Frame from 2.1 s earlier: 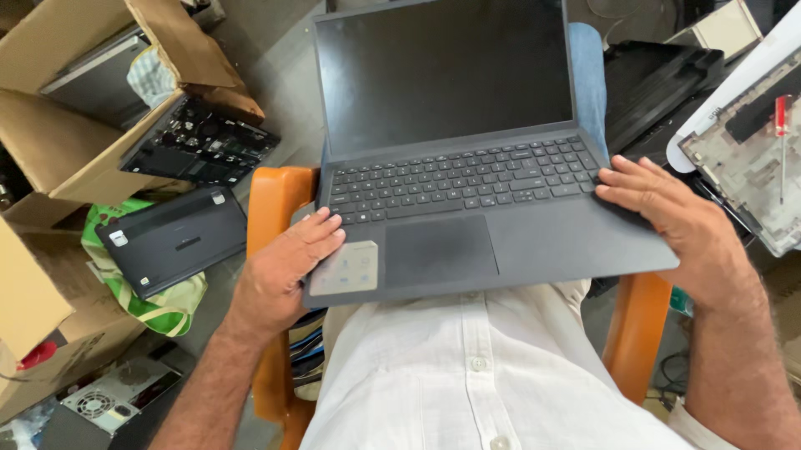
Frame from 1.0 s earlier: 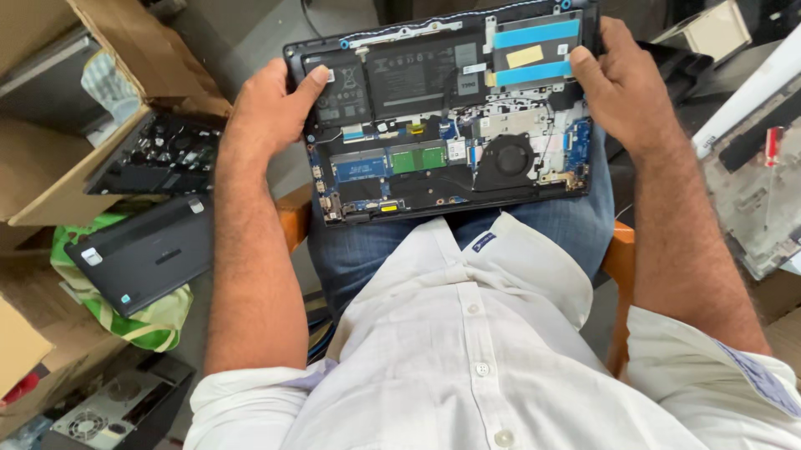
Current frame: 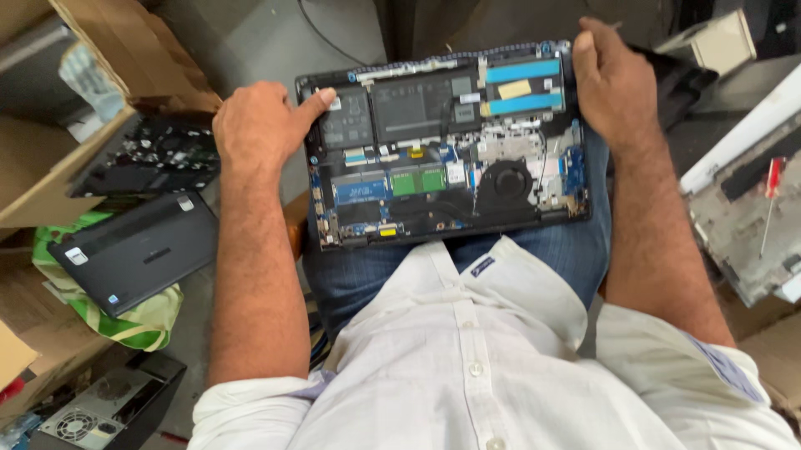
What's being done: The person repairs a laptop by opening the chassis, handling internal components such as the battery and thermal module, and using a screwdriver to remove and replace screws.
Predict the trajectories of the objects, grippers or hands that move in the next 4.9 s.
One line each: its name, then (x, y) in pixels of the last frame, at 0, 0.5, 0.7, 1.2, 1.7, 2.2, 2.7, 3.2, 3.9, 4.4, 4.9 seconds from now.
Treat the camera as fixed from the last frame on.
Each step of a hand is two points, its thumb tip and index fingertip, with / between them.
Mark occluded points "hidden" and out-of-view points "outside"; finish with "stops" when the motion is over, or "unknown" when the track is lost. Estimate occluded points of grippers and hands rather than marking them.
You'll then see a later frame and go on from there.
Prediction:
dark grey laptop with bottom cover removed: (444, 146) (439, 137) (437, 139) (436, 149) (435, 141) (441, 145) (437, 153) (440, 156) (448, 160) (437, 163) (446, 158)
left hand: (331, 100)/(287, 124) (314, 57)/(293, 73) (329, 61)/(304, 72) (337, 62)/(307, 63) (343, 58)/(304, 52) (347, 67)/(301, 76) (352, 63)/(305, 81) (352, 64)/(310, 85) (359, 64)/(318, 89) (355, 68)/(311, 89) (366, 70)/(319, 96)
right hand: (581, 35)/(583, 27) (555, 9)/(555, 25) (561, 5)/(562, 27) (536, 25)/(548, 55) (524, 7)/(550, 53) (500, 2)/(530, 49) (504, 7)/(533, 54) (515, 21)/(545, 61) (526, 30)/(551, 63) (513, 30)/(541, 59) (517, 30)/(540, 61)

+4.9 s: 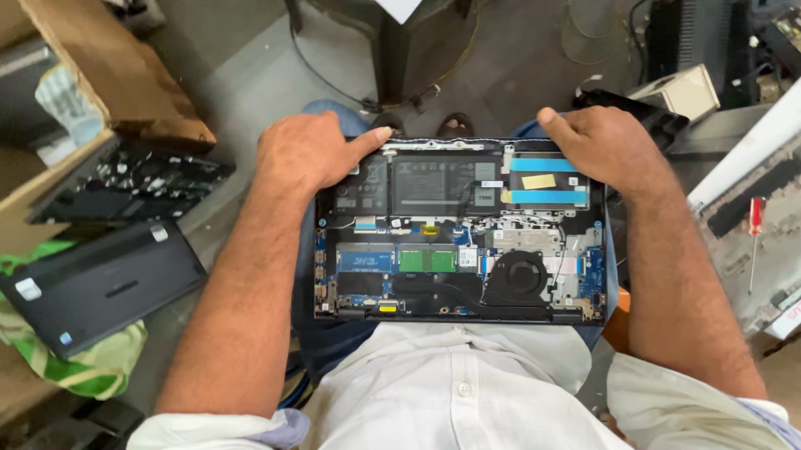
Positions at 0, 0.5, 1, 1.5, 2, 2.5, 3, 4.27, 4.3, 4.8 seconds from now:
dark grey laptop with bottom cover removed: (459, 231) (463, 232) (457, 231) (452, 233) (448, 226) (437, 236) (452, 232) stops
left hand: (386, 136)/(329, 150) (392, 137)/(331, 147) (390, 131)/(339, 141) (387, 131)/(337, 142) (379, 125)/(324, 138) (364, 123)/(303, 140) (363, 124)/(308, 135) (363, 126)/(304, 140) (361, 124)/(302, 142) (430, 149)/(402, 102)
right hand: (544, 116)/(559, 143) (464, 283)/(440, 161) (451, 284)/(440, 162) (452, 282)/(440, 153) (458, 269)/(441, 149) (496, 136)/(512, 87) (505, 119)/(510, 107) (542, 82)/(524, 118) (540, 80)/(523, 116) (500, 105)/(508, 116)

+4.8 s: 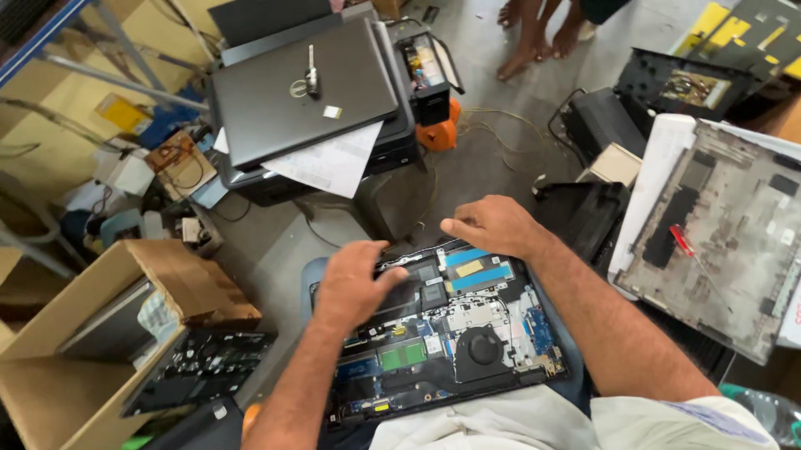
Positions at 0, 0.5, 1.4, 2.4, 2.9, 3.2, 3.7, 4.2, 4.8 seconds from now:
dark grey laptop with bottom cover removed: (438, 331) (445, 348) stops
left hand: (405, 271)/(382, 245) (432, 295)/(402, 277) (431, 287)/(355, 229) (325, 281)/(289, 281) (364, 283)/(324, 291) (368, 272)/(345, 283) (349, 270)/(332, 266) (357, 281)/(335, 281) (363, 267)/(334, 279)
right hand: (447, 227)/(465, 231) (448, 224)/(460, 160) (446, 265)/(488, 157) (477, 248)/(481, 226) (471, 238)/(479, 174) (490, 204)/(503, 176) (500, 198)/(529, 175) (501, 193)/(533, 188) (488, 196)/(527, 186)

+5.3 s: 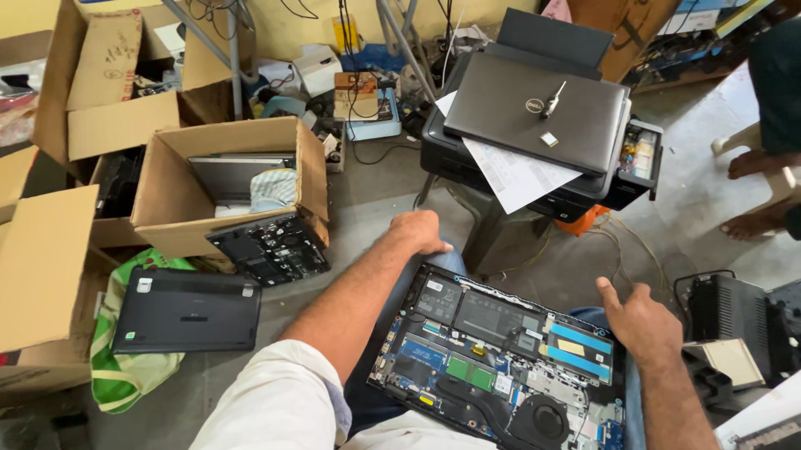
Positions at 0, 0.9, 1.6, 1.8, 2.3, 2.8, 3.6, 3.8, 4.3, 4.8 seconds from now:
left hand: (449, 250)/(426, 235) (453, 254)/(424, 237) (438, 246)/(406, 239) (433, 253)/(406, 237) (432, 251)/(406, 235) (442, 246)/(414, 238) (446, 252)/(420, 236) stops
right hand: (602, 284)/(639, 289) (597, 291)/(624, 312) (585, 293)/(610, 319) (585, 288)/(614, 309) (586, 293)/(615, 318) (586, 295)/(617, 317) (595, 305)/(633, 320) (594, 307)/(625, 322) (591, 307)/(649, 303) (588, 305)/(640, 302)

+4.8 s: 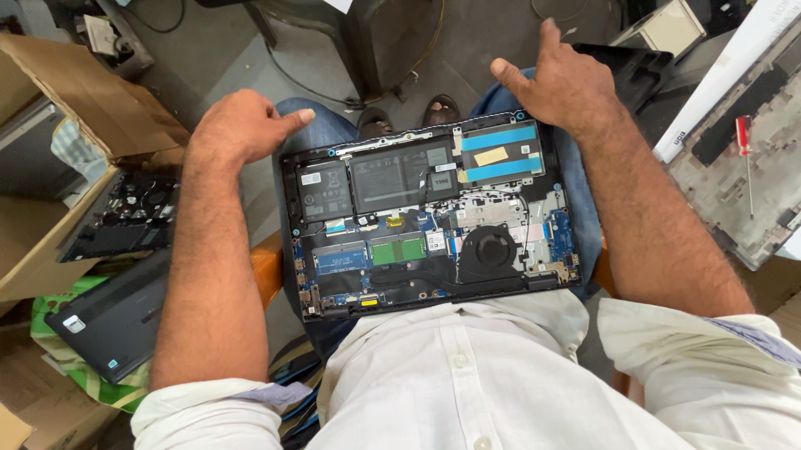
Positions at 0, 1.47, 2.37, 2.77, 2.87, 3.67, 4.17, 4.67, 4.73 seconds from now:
left hand: (310, 124)/(275, 137) (311, 127)/(268, 133) (313, 122)/(275, 121) (311, 129)/(274, 131) (310, 130)/(271, 131) (299, 120)/(261, 125) (306, 122)/(269, 136) (311, 121)/(271, 122) (311, 121)/(272, 122)
right hand: (499, 72)/(558, 21) (460, 147)/(454, 40) (461, 162)/(455, 61) (457, 124)/(496, 17) (449, 141)/(495, 20) (432, 86)/outside (478, 97)/(495, 67) stops

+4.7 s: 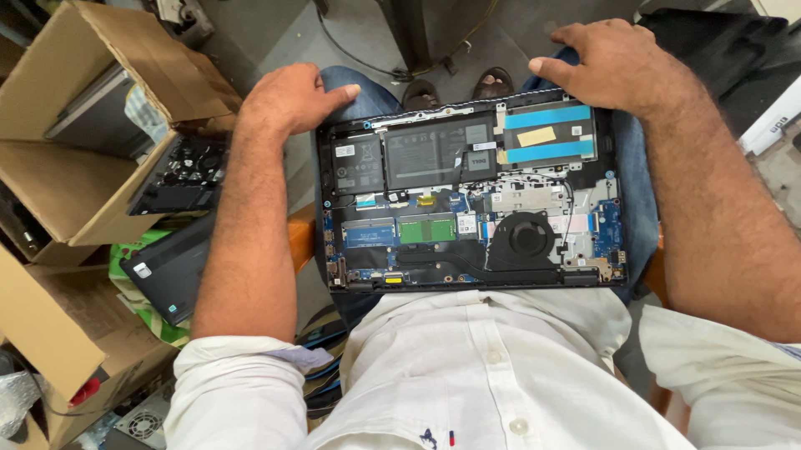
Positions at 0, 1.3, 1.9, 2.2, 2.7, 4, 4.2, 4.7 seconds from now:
left hand: (355, 95)/(315, 95) (360, 99)/(324, 100) (346, 93)/(312, 90) (350, 87)/(311, 98) (351, 84)/(314, 90) (320, 86)/(288, 74) (334, 78)/(288, 3) (426, 68)/outside
right hand: (539, 67)/(560, 32) (529, 100)/(543, 205) (536, 60)/(544, 174) (509, 94)/(548, 180) (535, 71)/(522, 191) (460, 93)/(492, 11) (443, 29)/outside (461, 50)/outside

